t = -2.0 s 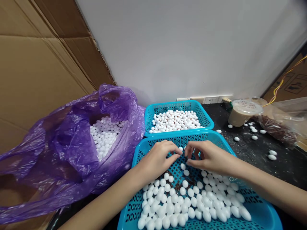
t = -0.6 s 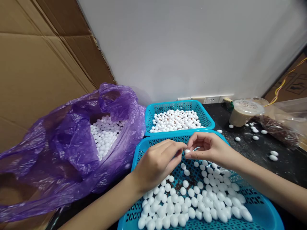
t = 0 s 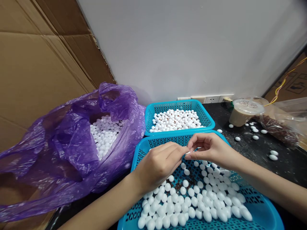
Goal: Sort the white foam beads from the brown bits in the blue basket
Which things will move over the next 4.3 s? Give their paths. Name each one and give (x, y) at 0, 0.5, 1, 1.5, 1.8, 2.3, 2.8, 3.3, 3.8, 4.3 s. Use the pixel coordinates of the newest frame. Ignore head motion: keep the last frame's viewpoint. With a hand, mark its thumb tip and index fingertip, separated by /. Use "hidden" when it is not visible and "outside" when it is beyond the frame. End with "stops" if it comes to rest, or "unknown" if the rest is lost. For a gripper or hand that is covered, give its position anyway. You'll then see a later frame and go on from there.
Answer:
white foam bead: (188, 153) (188, 154) (188, 155) (187, 155) (187, 155) (188, 151) (189, 147) (189, 146) (189, 150) (189, 147)
left hand: (182, 156)/(191, 155) (182, 157)/(190, 156) (183, 158)/(190, 158) (183, 159)/(188, 159) (182, 159)/(187, 159) (183, 161)/(188, 161) (180, 149)/(184, 144) (184, 148)/(183, 143) (186, 152)/(183, 150) (185, 149)/(182, 148)
right hand: (188, 160)/(189, 152) (188, 161)/(189, 153) (188, 163)/(189, 155) (188, 162)/(186, 155) (187, 162)/(186, 156) (188, 163)/(187, 157) (190, 151)/(188, 145) (193, 150)/(189, 144) (194, 154)/(190, 149) (194, 151)/(190, 145)

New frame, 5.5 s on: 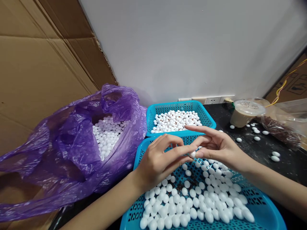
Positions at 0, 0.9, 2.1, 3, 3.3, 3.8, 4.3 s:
white foam bead: (193, 155) (189, 146) (177, 166) hidden hidden hidden hidden
left hand: (187, 158)/(196, 149) (185, 158)/(192, 139) (175, 166)/(178, 166) (167, 127)/(166, 121) (172, 148)/(175, 147) (163, 157)/(164, 160) (177, 154)/(177, 157)
right hand: (197, 156)/(187, 129) (194, 149)/(188, 130) (191, 176)/(183, 172) (192, 163)/(188, 166) (192, 164)/(189, 167) (192, 163)/(189, 168) (195, 187)/(185, 185)

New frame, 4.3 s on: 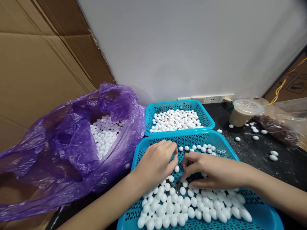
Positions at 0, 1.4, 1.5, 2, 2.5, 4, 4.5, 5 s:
white foam bead: (185, 184) (186, 144) (186, 144) (186, 146) (186, 149) hidden hidden hidden
left hand: (175, 154)/(175, 156) (183, 155)/(184, 151) (183, 155)/(184, 151) (182, 154)/(184, 152) (182, 153)/(183, 149) (177, 155)/(180, 157) (176, 164)/(177, 166) (181, 179)/(183, 175)
right hand: (193, 187)/(183, 185) (190, 145)/(185, 144) (189, 145)/(185, 144) (189, 146)/(186, 147) (189, 149)/(187, 150) (197, 129)/(193, 127) (191, 139)/(191, 138) (192, 164)/(187, 167)

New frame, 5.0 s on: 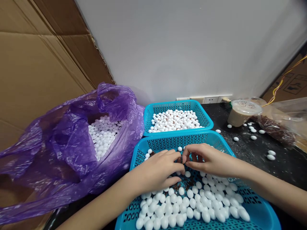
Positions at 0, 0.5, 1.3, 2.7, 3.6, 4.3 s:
white foam bead: (190, 194) (190, 194) (190, 193) (188, 137) (185, 146) (185, 148)
left hand: (180, 180)/(181, 176) (181, 181)/(182, 181) (182, 173)/(181, 175) (181, 159)/(192, 157) (183, 155)/(184, 153) (183, 155)/(181, 153)
right hand: (190, 164)/(186, 167) (193, 166)/(187, 169) (197, 199)/(190, 193) (191, 137)/(187, 137) (189, 147)/(186, 146) (188, 150)/(187, 148)

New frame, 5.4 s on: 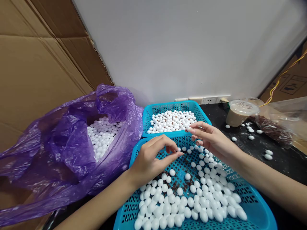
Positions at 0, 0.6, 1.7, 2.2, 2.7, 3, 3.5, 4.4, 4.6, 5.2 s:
white foam bead: (188, 128) (195, 123) hidden hidden hidden hidden hidden hidden hidden hidden
white foam bead: (193, 188) (193, 188) (193, 188) (193, 188) (193, 188) (193, 188) (193, 188) (190, 186) (189, 183) (186, 165)
left hand: (180, 155)/(176, 153) (180, 155)/(176, 156) (181, 187)/(188, 192) (181, 189)/(184, 192) (182, 188)/(179, 190) (179, 184)/(179, 185) (178, 186)/(184, 184) (179, 188)/(189, 195) (179, 180)/(193, 187) (183, 169)/(187, 169)
right hand: (191, 131)/(190, 129) (197, 124)/(195, 126) (192, 133)/(193, 131) (191, 133)/(192, 131) (191, 135)/(191, 133) (190, 137)/(190, 136) (190, 175)/(188, 176) (197, 192)/(190, 185) (195, 186)/(188, 182) (189, 171)/(185, 166)

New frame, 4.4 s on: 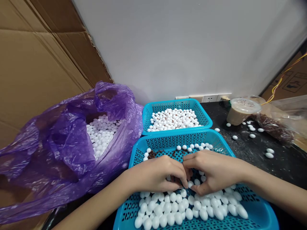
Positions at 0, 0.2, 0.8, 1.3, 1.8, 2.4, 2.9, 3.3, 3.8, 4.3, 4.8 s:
white foam bead: (191, 185) (190, 181) (186, 163) (183, 147) (183, 150) (184, 152) (184, 154) (183, 154) (183, 148) (183, 154) (185, 135)
left hand: (179, 186)/(189, 194) (180, 178)/(193, 186) (184, 167)/(188, 167) (185, 161)/(181, 160) (184, 160)/(180, 159) (182, 159)/(185, 149) (183, 159)/(187, 151) (183, 158)/(187, 153) (182, 157)/(184, 144) (181, 157)/(187, 152) (179, 152)/(182, 141)
right hand: (197, 190)/(191, 183) (195, 185)/(189, 181) (189, 169)/(186, 165) (185, 148)/(184, 147) (185, 151)/(184, 152) (186, 151)/(184, 153) (187, 153)/(184, 153) (186, 155)/(182, 154) (186, 149)/(182, 151) (185, 154)/(184, 155) (188, 136)/(186, 139)

